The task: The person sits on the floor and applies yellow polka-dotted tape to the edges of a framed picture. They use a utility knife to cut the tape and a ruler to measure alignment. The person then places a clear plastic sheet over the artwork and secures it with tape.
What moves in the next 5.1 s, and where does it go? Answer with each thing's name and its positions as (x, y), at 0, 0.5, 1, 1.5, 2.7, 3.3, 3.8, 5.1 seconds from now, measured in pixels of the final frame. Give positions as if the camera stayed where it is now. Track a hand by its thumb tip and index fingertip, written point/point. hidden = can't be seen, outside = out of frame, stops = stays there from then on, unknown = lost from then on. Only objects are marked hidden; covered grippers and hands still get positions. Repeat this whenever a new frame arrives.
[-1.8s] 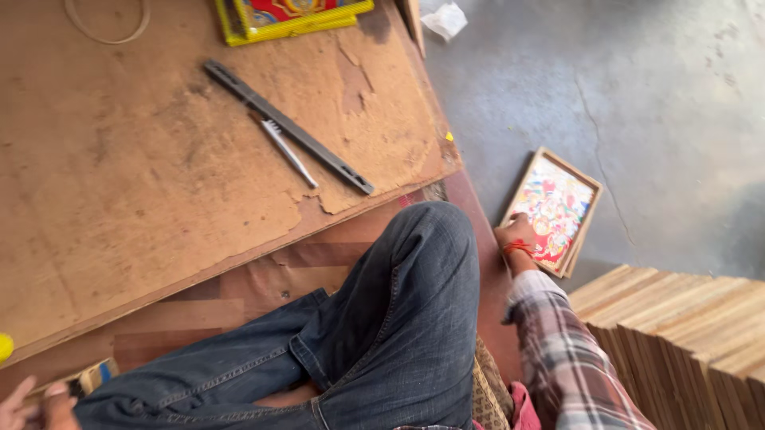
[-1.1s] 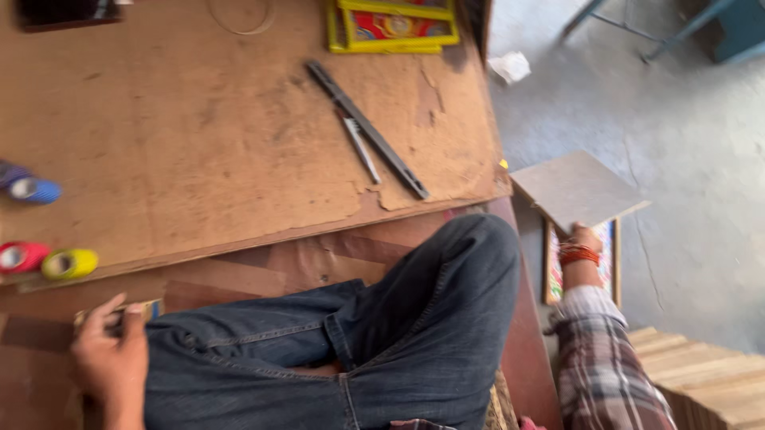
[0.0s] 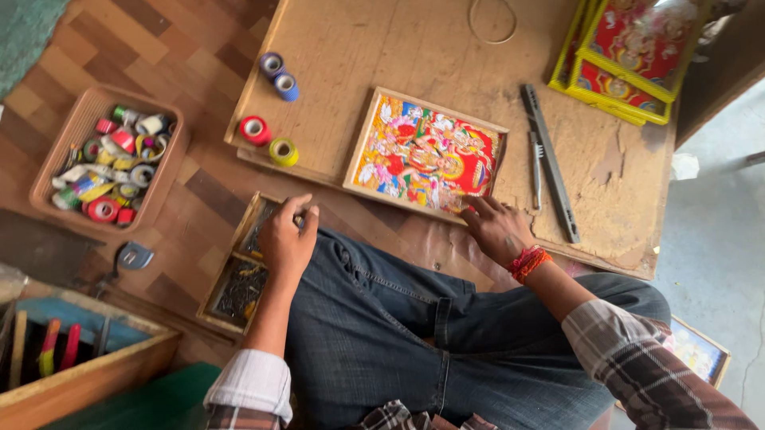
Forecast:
wooden framed red deity picture: (427, 155) (435, 163) (449, 161) stops
clear sheet: hidden hidden hidden hidden (571, 212) (545, 176) (544, 181) (488, 208)
left hand: (315, 207)/(308, 195) (154, 372)/(151, 356) (172, 422)/(144, 402) outside/(116, 410) (538, 199)/(526, 149) (525, 183)/(515, 143) (511, 175)/(506, 138) (479, 183)/(479, 149)
right hand: (472, 225)/(465, 211) (484, 231)/(483, 208) (511, 210)/(518, 193) (523, 200)/(531, 184) (584, 269)/(611, 248) (550, 198)/(561, 128) (529, 191)/(544, 126) (485, 268)/(498, 246)

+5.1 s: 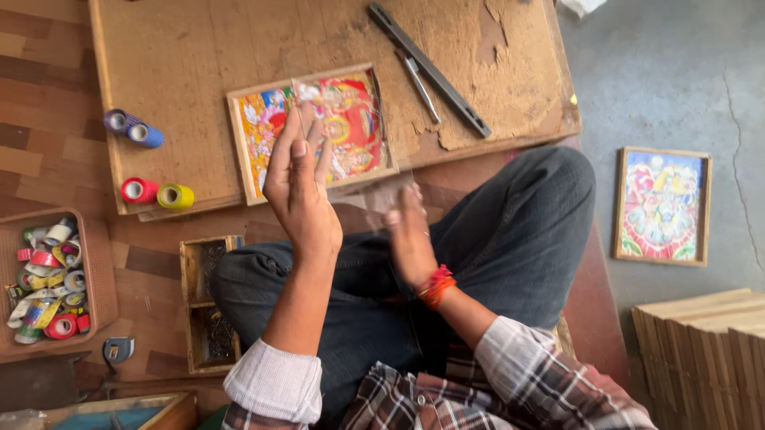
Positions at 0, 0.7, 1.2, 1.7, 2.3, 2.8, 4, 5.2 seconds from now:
wooden framed red deity picture: (317, 131) (317, 131) (317, 131) (306, 129) (302, 125) (302, 127) (306, 131) (308, 132)
clear sheet: (353, 155) (378, 164) (466, 195) (315, 132) stops
long dark metal ruler: (429, 69) (429, 69) (429, 69) (429, 69) (429, 69) (429, 69) (429, 69) (461, 104)
left hand: (298, 144)/(295, 109) (346, 138)/(341, 102) (376, 188)/(362, 166) (250, 199)/(239, 182) (263, 202)/(243, 181) (258, 201)/(239, 181) (272, 207)/(249, 189) (279, 204)/(258, 185)
right hand: (391, 209)/(404, 180) (445, 184)/(421, 155) (558, 138)/(609, 59) (397, 135)/(389, 106) (396, 176)/(379, 151) (394, 180)/(378, 169) (406, 172)/(389, 161) (404, 71)/(406, 54)

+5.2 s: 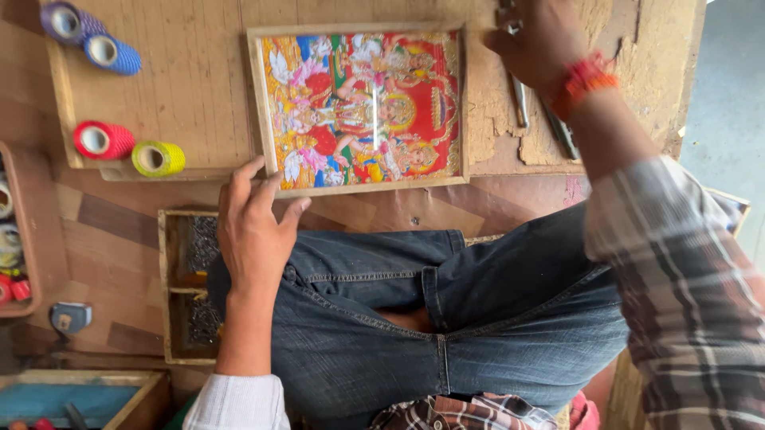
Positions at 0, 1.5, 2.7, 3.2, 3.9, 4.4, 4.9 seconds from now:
long dark metal ruler: (552, 107) (458, 99) stops
silver cutter: (520, 102) (515, 55) (520, 229) (499, 112) (481, 4) (503, 218) (525, 107)
left hand: (306, 200)/(282, 172) (450, 178)/(463, 89) (451, 180)/(459, 89) (451, 179)/(460, 88) (452, 179)/(457, 87) (452, 178)/(461, 88) (419, 161)/(406, 93)
right hand: (495, 43)/(503, 18) (497, 103)/(515, 64) (498, 224)/(500, 209) (482, 105)/(485, 96) (476, 4)/(479, 5) (482, 212)/(488, 209) (526, 131)/(508, 109)

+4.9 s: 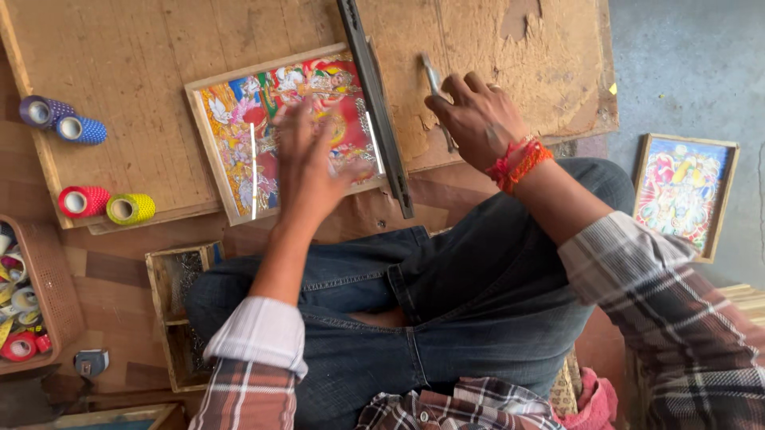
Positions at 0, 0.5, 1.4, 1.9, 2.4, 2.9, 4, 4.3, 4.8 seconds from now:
wooden framed red deity picture: (289, 133) (293, 128) (293, 130) (290, 128) (282, 116) (278, 123) (277, 131) stops
clear sheet: (289, 133) (297, 125) (288, 130) (288, 128) (279, 116) (274, 124) (277, 131) stops
long dark metal ruler: (375, 105) (375, 105) (334, 114) (380, 45) (335, 72) stops
yellow polka-dot tape roll: (130, 209) (130, 209) (130, 209) (130, 209) (130, 209) (130, 209) (117, 211) (209, 216) (322, 227)
left hand: (359, 165)/(326, 105) (278, 151)/(208, 126) (276, 193)/(230, 155) (247, 218)/(235, 193) (237, 201)/(218, 180) (234, 194)/(210, 176) (147, 218)/(118, 214) (229, 219)/(195, 216) (331, 243)/(305, 217)
right hand: (450, 117)/(428, 101) (399, 80)/(397, 62) (376, 126)/(375, 103) (421, 85)/(413, 63) (393, 186)/(380, 170) (378, 200)/(369, 188) (366, 211)/(360, 197) (343, 230)/(326, 214) (341, 237)/(334, 219)

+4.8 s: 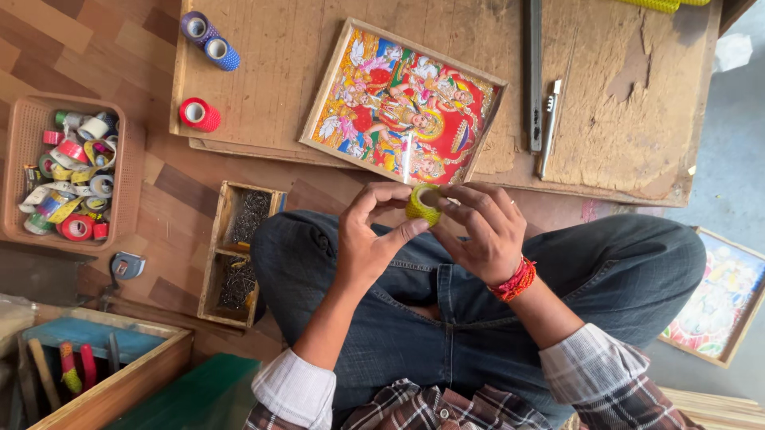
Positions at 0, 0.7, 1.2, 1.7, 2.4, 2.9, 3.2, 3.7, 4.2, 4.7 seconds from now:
yellow polka-dot tape roll: (423, 204) (417, 221) (482, 232) (475, 217) (477, 211) (476, 211) (473, 206) (454, 198) (454, 198) (459, 205)
left hand: (427, 221)/(410, 191) (403, 216)/(399, 212) (297, 147)/(290, 157) (297, 135)/(285, 144) (297, 138)/(285, 146) (298, 138)/(286, 145) (300, 139)/(287, 145) (308, 139)/(276, 110) (461, 198)/(444, 139) (312, 131)/(304, 100)
right hand: (432, 220)/(442, 199) (419, 238)/(431, 222) (470, 248)/(473, 228) (473, 239)/(469, 214) (475, 233)/(460, 202) (476, 236)/(458, 201) (476, 231)/(458, 202) (451, 197)/(436, 179) (469, 194)/(444, 180) (470, 193)/(437, 178)

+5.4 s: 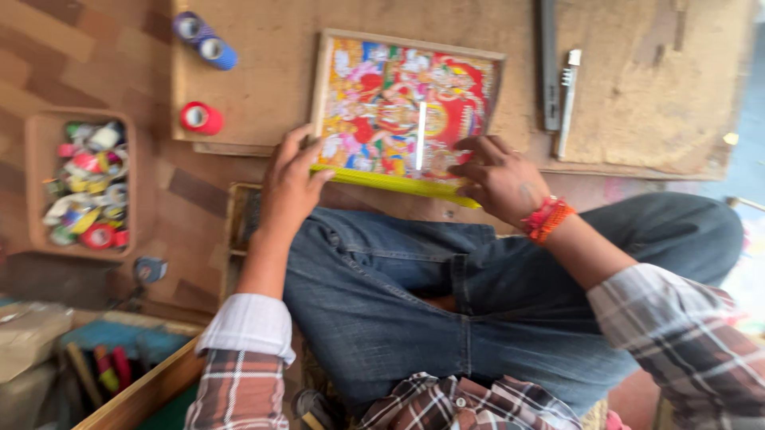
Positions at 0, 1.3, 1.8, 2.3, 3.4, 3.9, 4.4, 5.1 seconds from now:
wooden framed red deity picture: (406, 113) (389, 114) (388, 115) (399, 120) (416, 330) (400, 327) (437, 331) (475, 327)
clear sheet: (406, 113) (389, 114) (388, 115) (399, 120) (395, 335) (383, 340) (392, 328) (505, 351)
yellow polka-dot tape roll: (471, 199) hidden (426, 203) (462, 208) (315, 295) (232, 315) (263, 285) (277, 262)
left hand: (330, 175)/(321, 141) (308, 169)/(317, 140) (300, 164)/(314, 144) (305, 171)/(326, 149) (314, 260)/(332, 239) (284, 293)/(272, 235) (366, 301)/(290, 215) (381, 276)/(287, 206)
right hand: (461, 194)/(451, 174) (375, 180)/(341, 124) (308, 154)/(274, 85) (434, 162)/(423, 162) (459, 310)/(460, 278) (445, 310)/(454, 281) (419, 312)/(411, 251) (338, 302)/(325, 263)

